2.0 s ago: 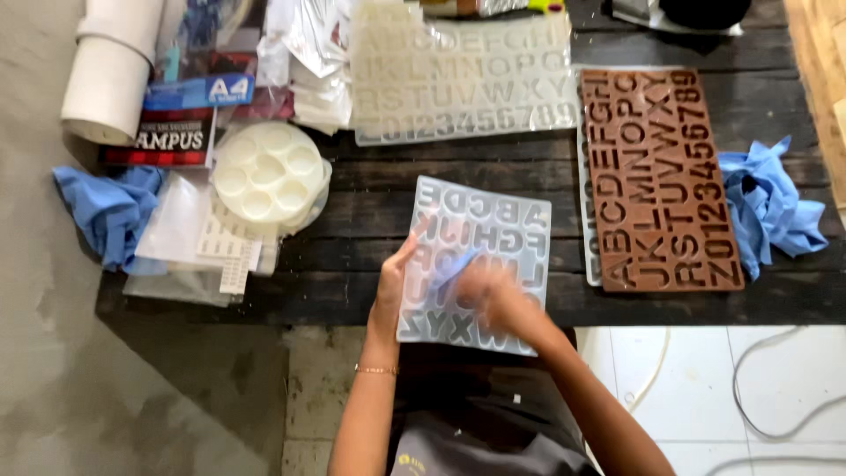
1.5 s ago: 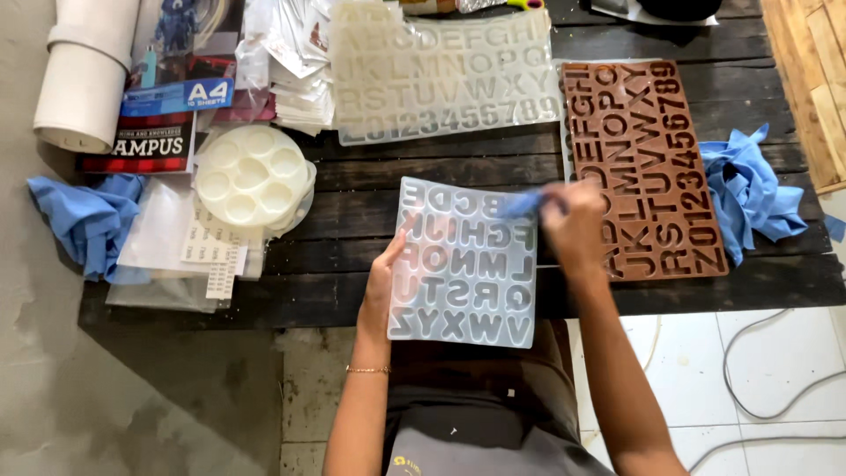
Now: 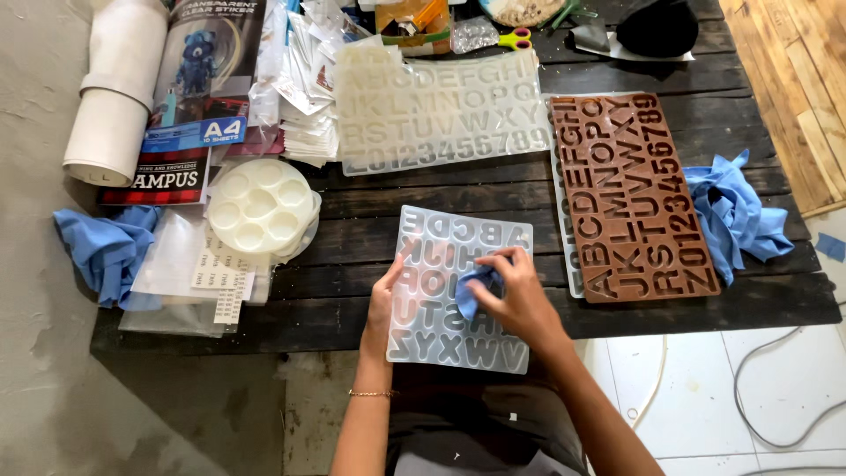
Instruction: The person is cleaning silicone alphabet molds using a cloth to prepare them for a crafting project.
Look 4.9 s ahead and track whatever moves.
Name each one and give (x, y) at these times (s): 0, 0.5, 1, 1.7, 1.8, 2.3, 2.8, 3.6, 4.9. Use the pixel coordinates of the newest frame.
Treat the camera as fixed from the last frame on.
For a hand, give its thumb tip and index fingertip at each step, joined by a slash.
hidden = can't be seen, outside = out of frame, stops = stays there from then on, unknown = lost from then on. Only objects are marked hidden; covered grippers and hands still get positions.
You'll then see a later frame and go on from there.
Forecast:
small translucent alphabet mold: (461, 290) (461, 289) (463, 290) (462, 294) (465, 295) (481, 224) (499, 140) (429, 110) (429, 110)
small blue cloth: (472, 290) (472, 299) (538, 386) (525, 346) (526, 346) (555, 265) (567, 178) (688, 191) (659, 228)
brown alphabet mold: (631, 196) (631, 196) (631, 196) (631, 196) (631, 196) (631, 196) (631, 196) (631, 196) (635, 167)
left hand: (403, 257)/(423, 240) (393, 261)/(408, 249) (399, 257)/(406, 243) (397, 286)/(393, 268) (398, 286)/(394, 268) (407, 216)/(405, 202) (439, 120)/(435, 111) (583, 168)/(579, 164) (559, 139)/(537, 151)
right hand: (473, 290)/(476, 268) (476, 303)/(464, 297) (528, 359)/(525, 380) (523, 305)/(532, 319) (523, 304)/(528, 323) (546, 223)/(547, 238) (565, 137)/(571, 147) (703, 143)/(711, 147) (677, 183)/(678, 196)

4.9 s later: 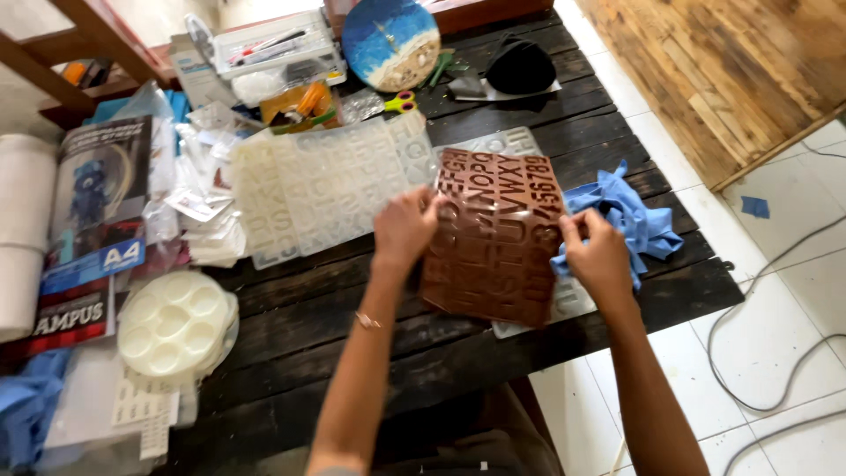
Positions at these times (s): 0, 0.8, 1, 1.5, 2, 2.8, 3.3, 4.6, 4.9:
small blue cloth: (560, 262) (379, 454) (400, 457) (562, 268) (553, 286) (511, 304) (469, 309) (492, 313) (508, 312)
brown alphabet mold: (493, 235) (326, 379) (300, 404) outside outside outside outside outside outside
long translucent alphabet and number mold: (529, 225) (529, 225) (529, 225) (506, 236) (497, 268) (559, 198) stops
left hand: (448, 201)/(433, 214) (354, 289)/(333, 290) (349, 283)/(336, 282) (442, 248)/(432, 246) (436, 272)/(429, 271) (387, 284)/(379, 293) (345, 293)/(336, 304) (295, 335)/(286, 337) (293, 351)/(284, 348)
right hand: (563, 219)/(569, 228) (365, 408)/(362, 420) (367, 424)/(370, 444) (560, 232)/(571, 235) (553, 251)/(560, 250) (509, 263)/(514, 262) (463, 272)/(468, 270) (486, 277)/(493, 278) (493, 280)/(503, 277)

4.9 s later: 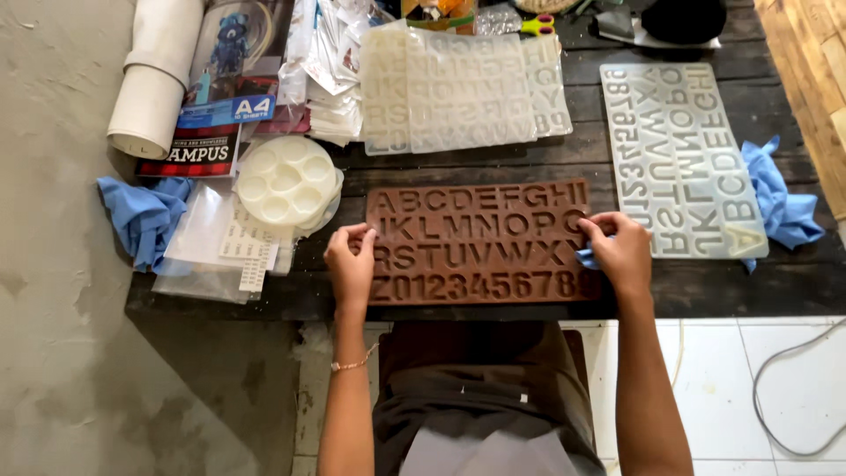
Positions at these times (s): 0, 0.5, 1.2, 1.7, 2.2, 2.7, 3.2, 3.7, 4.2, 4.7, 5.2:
small blue cloth: (587, 257) (582, 182) (577, 175) (575, 169) (576, 184) (568, 178) (567, 180) (574, 186) (582, 183) (569, 186) (570, 190)
brown alphabet mold: (480, 241) (493, 226) (499, 202) (498, 201) (498, 207) (511, 214) (498, 199) stops
left hand: (374, 233)/(365, 228) (371, 232)/(372, 231) (393, 231)/(378, 202) stops
right hand: (581, 221)/(591, 222) (599, 200)/(609, 180) (593, 215)/(590, 176) (591, 214)/(599, 168) (585, 214)/(587, 189) (581, 183)/(591, 176) (583, 207)/(580, 181) (578, 214)/(585, 189) (587, 198)/(594, 187) (570, 202)/(573, 192) (564, 211)/(569, 205)

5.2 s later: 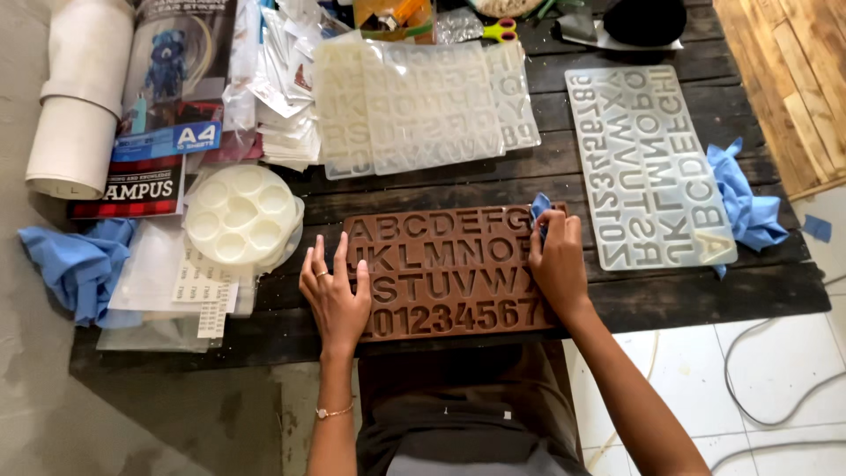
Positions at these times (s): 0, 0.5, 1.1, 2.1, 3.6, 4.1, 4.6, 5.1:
small blue cloth: (541, 210) (510, 203) (521, 219) (505, 201) (516, 197) (488, 207) stops
right hand: (536, 232)/(540, 227) (526, 237)/(525, 221) (524, 239)/(531, 223) (523, 213)/(513, 196) (517, 212)/(531, 176) (499, 227)/(498, 181) (478, 238)/(489, 204) (491, 228)/(495, 202)

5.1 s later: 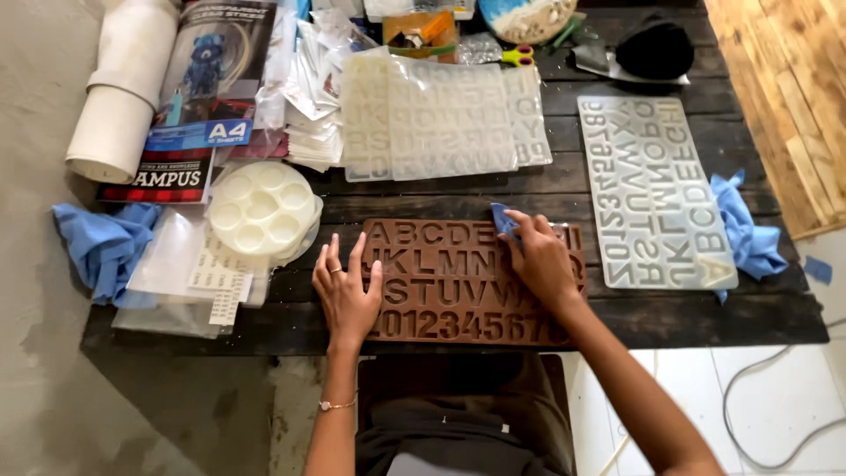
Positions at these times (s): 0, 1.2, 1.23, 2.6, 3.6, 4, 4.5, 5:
small blue cloth: (504, 219) (473, 224) (472, 224) (476, 223) (444, 217) (457, 225) (447, 222) (461, 220)
right hand: (503, 239)/(508, 214) (499, 250)/(485, 217) (498, 250)/(483, 216) (488, 253)/(463, 230) (475, 230)/(460, 206) (496, 243)/(482, 212) (467, 229)/(460, 202) (487, 227)/(465, 196)

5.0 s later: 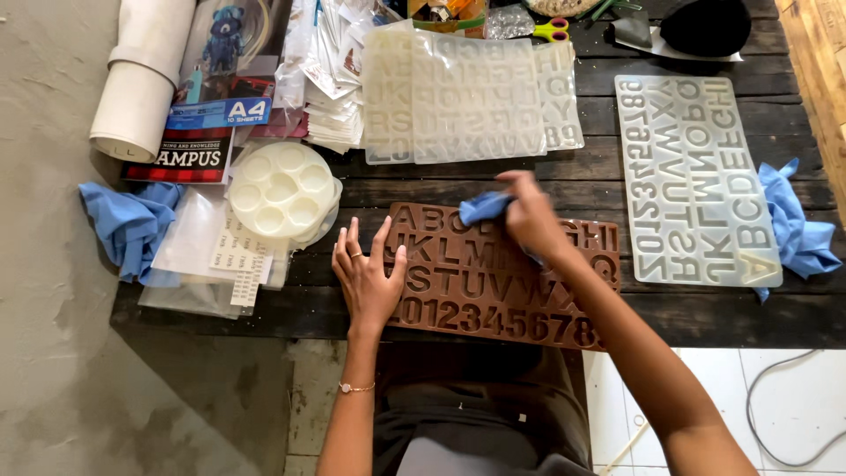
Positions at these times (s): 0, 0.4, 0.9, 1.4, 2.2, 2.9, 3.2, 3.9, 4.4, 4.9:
small blue cloth: (485, 208) (502, 203) (521, 202) (516, 228) (525, 207) (537, 216) (582, 233) (509, 218) (508, 233) (488, 225)
left hand: (402, 250)/(389, 223) (402, 250)/(390, 222) (404, 251)/(391, 221) (499, 213)/(494, 210) (496, 208)/(496, 208) (496, 209)/(497, 209) (489, 203)/(490, 201) (447, 341)/(395, 243) (443, 351)/(390, 249) (449, 351)/(391, 256)
right hand: (512, 216)/(490, 183) (522, 222)/(507, 187) (536, 206)/(529, 190) (508, 221)/(509, 212) (521, 197)/(522, 192) (535, 193)/(537, 197) (588, 185)/(591, 181) (496, 229)/(482, 219) (510, 243)/(503, 235) (471, 240)/(460, 215)

